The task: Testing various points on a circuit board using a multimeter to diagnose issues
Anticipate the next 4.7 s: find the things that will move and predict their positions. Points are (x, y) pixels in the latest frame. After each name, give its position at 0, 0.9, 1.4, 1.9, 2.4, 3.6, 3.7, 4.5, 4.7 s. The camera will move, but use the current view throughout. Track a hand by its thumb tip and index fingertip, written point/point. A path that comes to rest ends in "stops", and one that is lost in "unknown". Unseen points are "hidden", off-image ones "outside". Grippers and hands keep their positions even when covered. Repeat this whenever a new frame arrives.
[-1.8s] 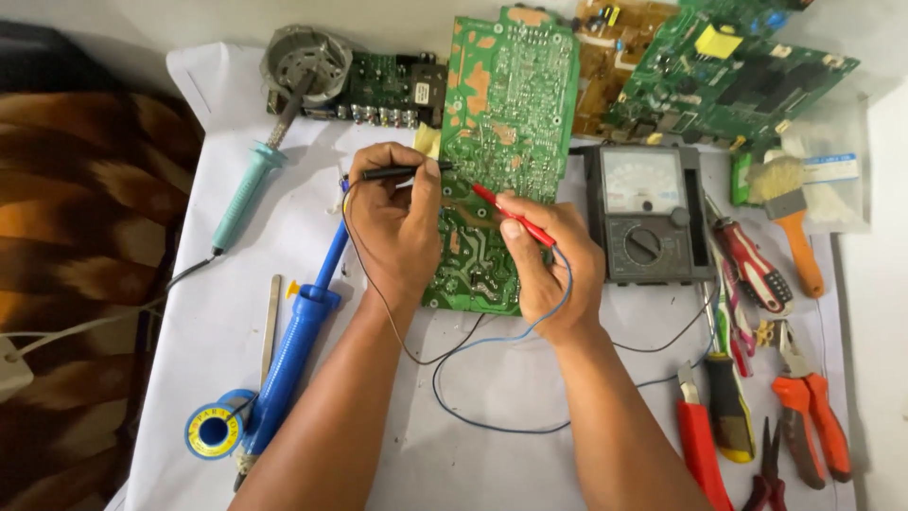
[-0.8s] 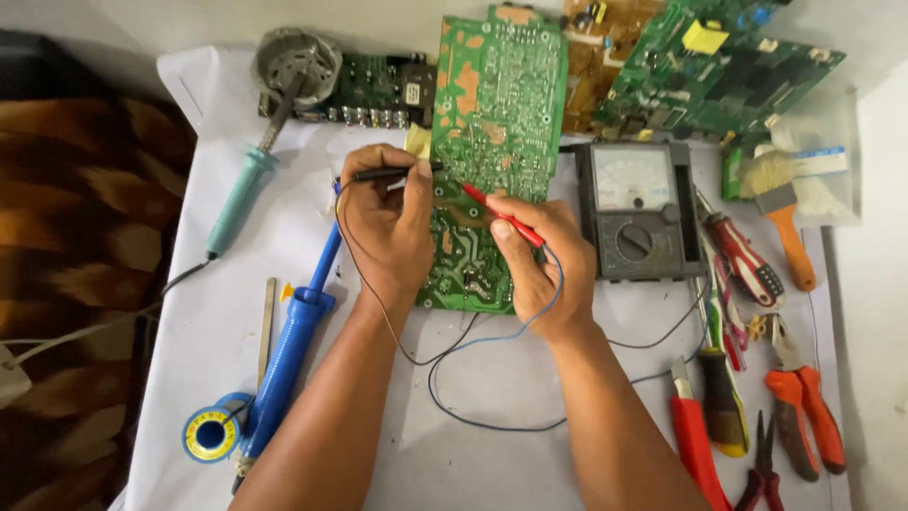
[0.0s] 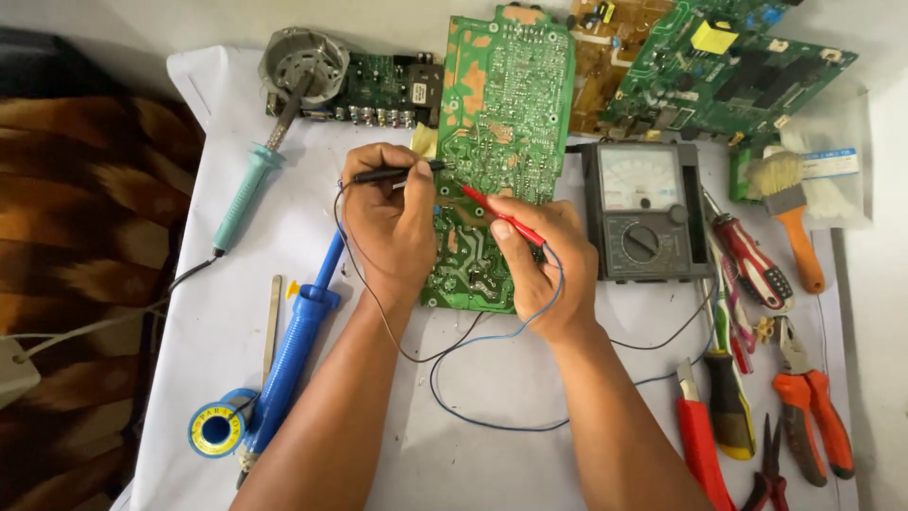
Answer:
black multimeter probe: (393, 173) (387, 178) (384, 177) (385, 177) (383, 176) (380, 172) (378, 170) (432, 182) (434, 184)
red multimeter probe: (504, 216) (515, 211) (506, 204) (505, 202) (502, 203) (494, 211) (494, 210) (561, 229) (559, 226)
left hand: (411, 161)/(399, 165) (411, 166)/(397, 168) (406, 166)/(391, 166) (408, 165)/(391, 168) (408, 165)/(393, 167) (398, 158)/(384, 160) (399, 158)/(385, 160) (459, 175)/(443, 172) (461, 179)/(448, 172)
right hand: (500, 222)/(493, 199) (509, 216)/(506, 195) (510, 217)/(502, 192) (509, 217)/(504, 189) (506, 217)/(501, 191) (501, 221)/(491, 200) (500, 220)/(491, 199) (541, 209)/(551, 206) (543, 213)/(543, 207)

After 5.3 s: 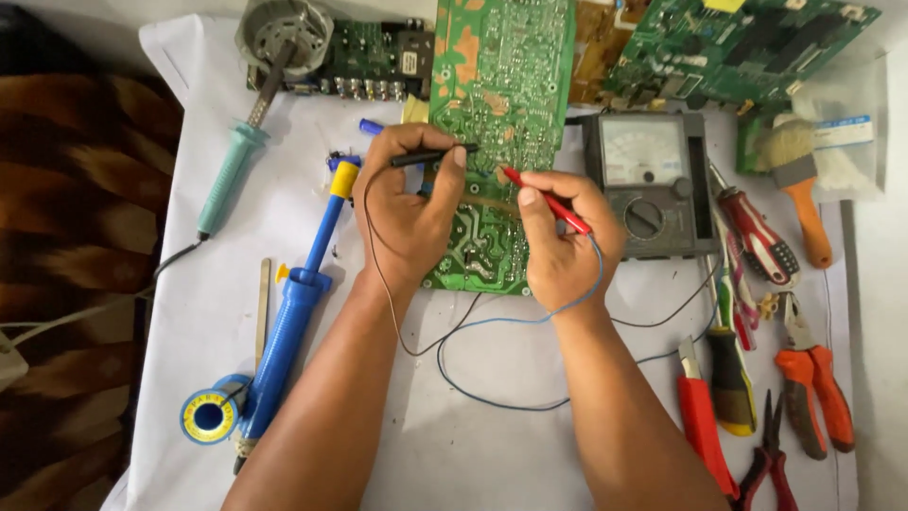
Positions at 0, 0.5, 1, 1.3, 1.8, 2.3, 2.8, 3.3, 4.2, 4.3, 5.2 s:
red multimeter probe: (548, 200) (546, 198) (549, 192) (548, 186) (548, 183) (547, 181) (549, 181) (549, 180) (549, 178) (549, 180) (558, 187)
right hand: (532, 187)/(528, 181) (531, 185)/(525, 179) (533, 186)/(535, 173) (535, 180)/(531, 165) (537, 177)/(532, 161) (537, 175)/(533, 159) (538, 174)/(534, 161) (537, 174)/(532, 158) (538, 172)/(534, 157) (540, 174)/(536, 157) (548, 182)/(540, 173)

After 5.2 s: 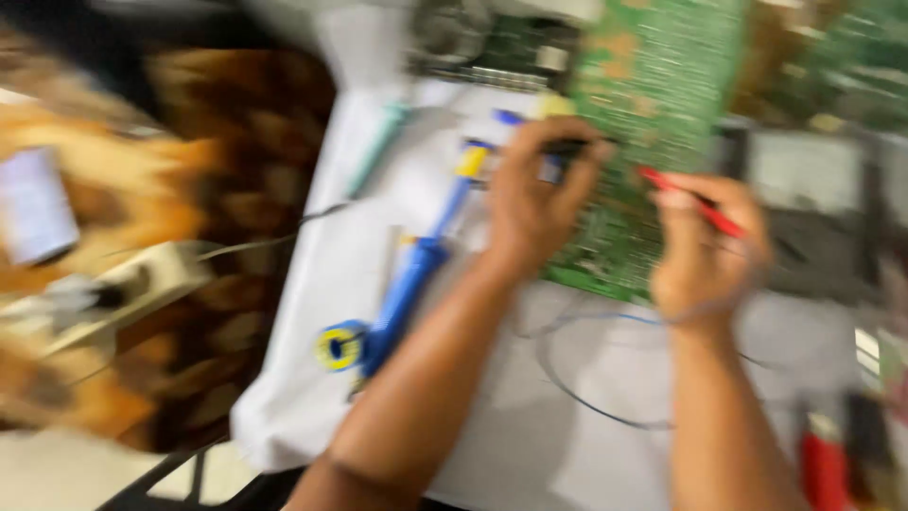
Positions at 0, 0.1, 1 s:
red multimeter probe: (691, 202) (699, 197) (710, 214)
right hand: (681, 195)/(674, 185) (690, 189)/(687, 179) (710, 209)/(708, 195)

